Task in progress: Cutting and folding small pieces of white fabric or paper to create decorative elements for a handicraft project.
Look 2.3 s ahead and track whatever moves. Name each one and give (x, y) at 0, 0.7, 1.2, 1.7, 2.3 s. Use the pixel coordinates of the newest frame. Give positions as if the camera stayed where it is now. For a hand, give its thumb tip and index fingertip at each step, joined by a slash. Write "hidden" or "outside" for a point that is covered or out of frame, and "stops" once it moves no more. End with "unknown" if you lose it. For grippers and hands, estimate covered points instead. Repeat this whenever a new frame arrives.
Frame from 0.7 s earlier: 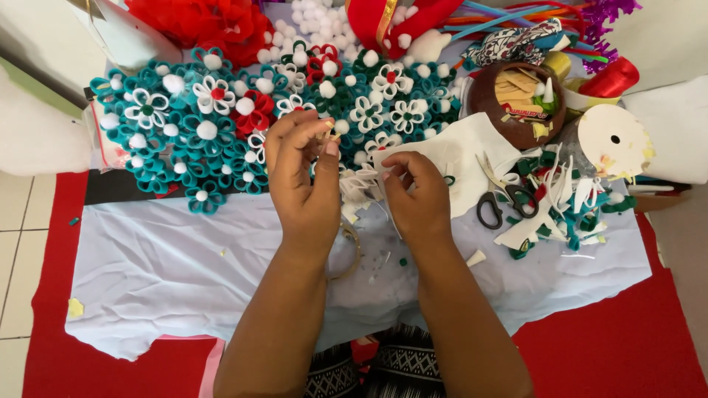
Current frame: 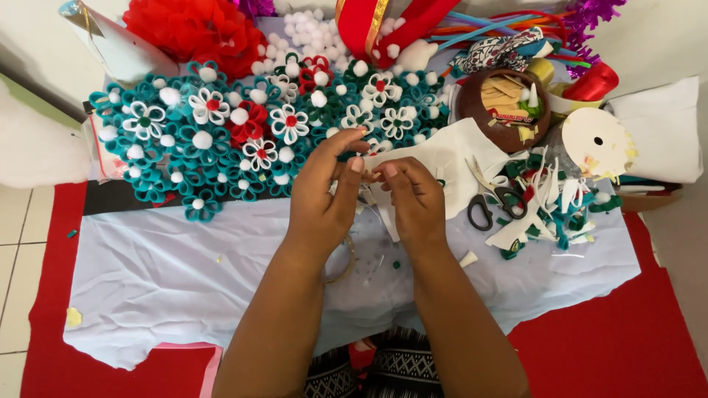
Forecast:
small folded white felt piece: (364, 161) (367, 165) (351, 154) stops
right hand: (391, 164)/(374, 173) (392, 170)/(386, 179) (453, 193)/(450, 169) (445, 195)/(453, 155) (466, 188)/(474, 144)

